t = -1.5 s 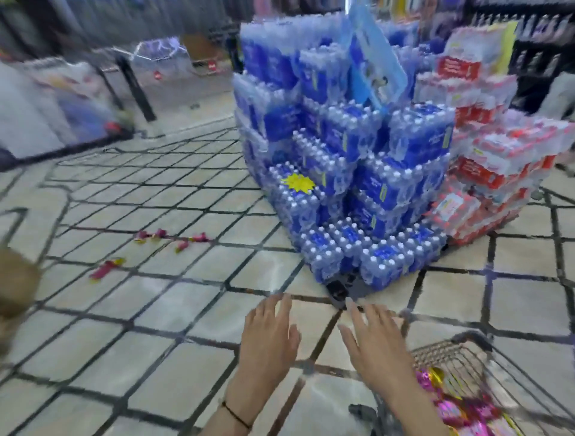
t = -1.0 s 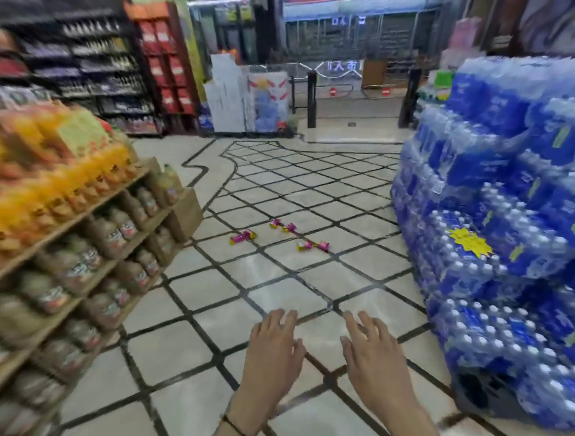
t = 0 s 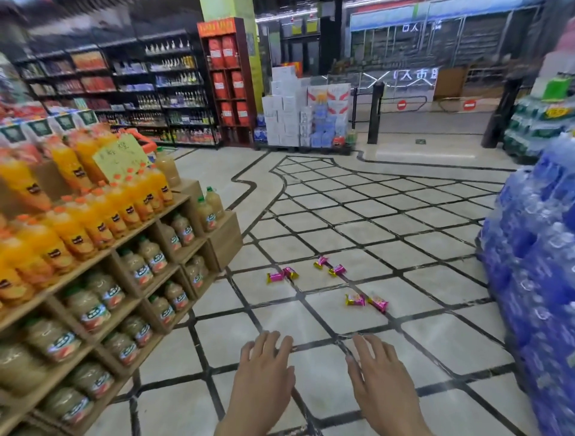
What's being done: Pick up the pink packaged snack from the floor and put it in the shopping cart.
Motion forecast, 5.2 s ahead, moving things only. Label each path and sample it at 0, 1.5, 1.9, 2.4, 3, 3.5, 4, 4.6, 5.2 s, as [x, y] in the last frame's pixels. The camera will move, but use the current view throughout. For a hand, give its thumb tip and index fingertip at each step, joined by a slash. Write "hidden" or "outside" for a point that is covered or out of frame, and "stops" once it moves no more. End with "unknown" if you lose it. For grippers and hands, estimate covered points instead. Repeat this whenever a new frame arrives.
pink and gold snack packet: [275, 278] [275, 278] [275, 278] [275, 278] [275, 278] [275, 275] [281, 238] [279, 180] [282, 156]
pink and gold snack packet: [321, 263] [321, 263] [321, 263] [321, 263] [321, 263] [315, 262] [300, 241] [303, 183] [298, 160]
left hand: [290, 386]/[289, 355] [283, 205]/[283, 199] [277, 209]/[279, 204] [281, 235]/[283, 232] [276, 281]/[282, 272] [276, 279]/[279, 272] [285, 239]/[281, 236] [283, 181]/[278, 177] [285, 157]/[281, 152]
right hand: [352, 363]/[356, 350] [303, 202]/[305, 199] [302, 202]/[305, 200] [301, 226]/[303, 224] [315, 260]/[321, 254] [313, 261]/[316, 257] [297, 239]/[300, 238] [299, 182]/[304, 178] [295, 160]/[300, 155]

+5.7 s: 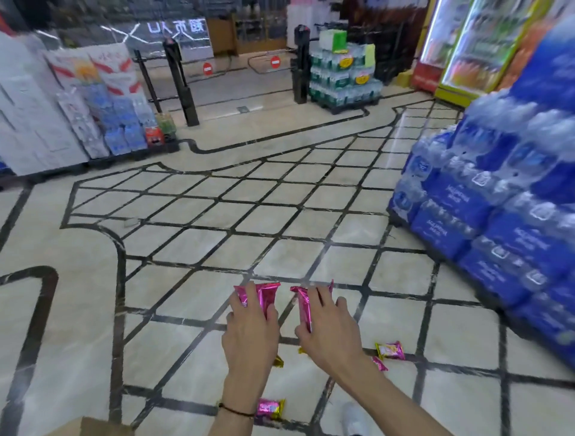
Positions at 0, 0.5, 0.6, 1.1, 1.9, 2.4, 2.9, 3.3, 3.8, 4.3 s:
pink and gold snack packet: [260, 306] [536, 364] outside outside hidden hidden hidden hidden hidden hidden
pink and gold snack packet: [307, 310] outside outside hidden hidden hidden hidden hidden hidden hidden
left hand: [271, 304]/[252, 283] [556, 373]/[537, 331] outside outside unknown
right hand: [303, 320]/[307, 289] outside outside unknown

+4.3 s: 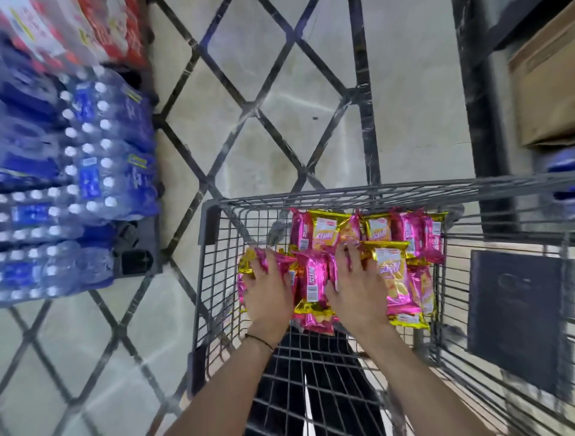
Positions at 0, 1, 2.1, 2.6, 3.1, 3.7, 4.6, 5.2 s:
pink and gold snack packet: [274, 274] [248, 335] hidden hidden hidden hidden hidden hidden
pink and gold snack packet: [337, 274] [343, 336] hidden hidden hidden hidden hidden hidden
left hand: [287, 272]/[266, 249] [257, 353]/[238, 305] unknown
right hand: [327, 282]/[343, 244] [351, 371]/[373, 310] unknown

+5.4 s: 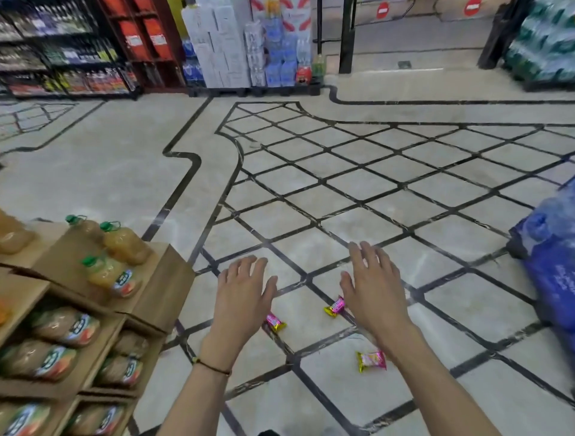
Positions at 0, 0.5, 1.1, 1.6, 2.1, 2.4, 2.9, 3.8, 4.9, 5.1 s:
pink and gold snack packet: [274, 322] [274, 322] [274, 322] [274, 322] [274, 315] [273, 297] [275, 211] [318, 111] hidden hidden
pink and gold snack packet: [336, 307] [336, 307] [336, 307] [336, 307] [336, 305] [332, 286] [332, 216] [404, 145] hidden hidden
left hand: [272, 278]/[264, 265] [253, 224]/[249, 222] [269, 276]/[263, 275] [283, 312]/[271, 308] [279, 314]/[277, 305] [278, 296]/[277, 285] [281, 213]/[283, 199] [324, 119]/[336, 88] unknown
right hand: [347, 274]/[355, 249] [322, 234]/[329, 219] [324, 274]/[330, 267] [331, 298]/[344, 293] [331, 306]/[336, 295] [328, 287]/[332, 274] [327, 217]/[332, 199] [396, 137]/[431, 100] unknown

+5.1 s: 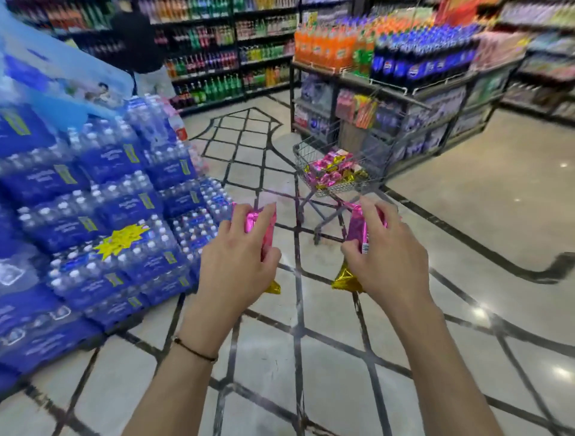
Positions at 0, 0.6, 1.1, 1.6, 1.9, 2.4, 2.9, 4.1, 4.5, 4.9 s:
pink and gold snack packet: [261, 238] [346, 138] [377, 114] [362, 109] [353, 106] [342, 119] [328, 143] hidden hidden hidden
pink and gold snack packet: [358, 240] [400, 152] [406, 127] [390, 113] [379, 105] [363, 116] [344, 140] hidden hidden hidden
left hand: [271, 248]/[271, 207] [354, 144]/[356, 124] [381, 115]/[381, 103] [365, 111]/[361, 102] [356, 106]/[351, 100] [344, 121]/[338, 116] [330, 146]/[325, 142] [331, 127]/[327, 127] [332, 112]/[325, 113] [337, 103]/[329, 105]
right hand: [352, 240]/[364, 201] [397, 145]/[411, 121] [405, 124]/[408, 111] [388, 111]/[388, 101] [377, 103]/[376, 96] [360, 116]/[356, 111] [343, 140]/[339, 137] [345, 119]/[341, 116] [343, 108]/[338, 104] [344, 98]/[335, 95]

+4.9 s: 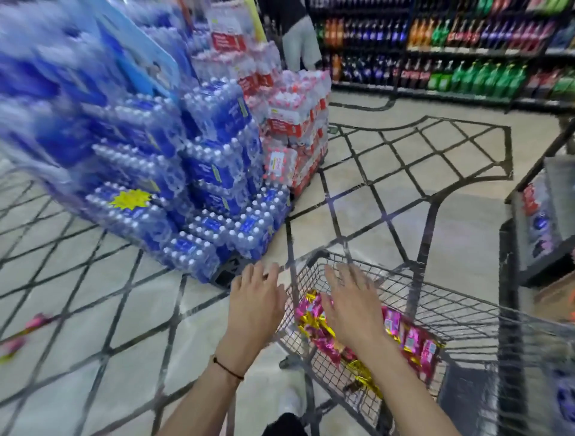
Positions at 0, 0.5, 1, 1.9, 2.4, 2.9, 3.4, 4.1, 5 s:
pink and gold snack packet: [11, 348] [11, 348] [11, 348] [11, 348] [11, 348] [11, 348] [11, 348] [11, 348] outside
pink and gold snack packet: [36, 323] [36, 323] [36, 323] [36, 323] [36, 323] [36, 323] [36, 323] [36, 323] [23, 321]
left hand: [279, 287]/[273, 271] [81, 389]/[63, 371] outside outside outside outside outside outside outside
right hand: [323, 290]/[327, 262] [128, 348]/[135, 314] outside outside outside outside outside outside [21, 324]/[11, 321]

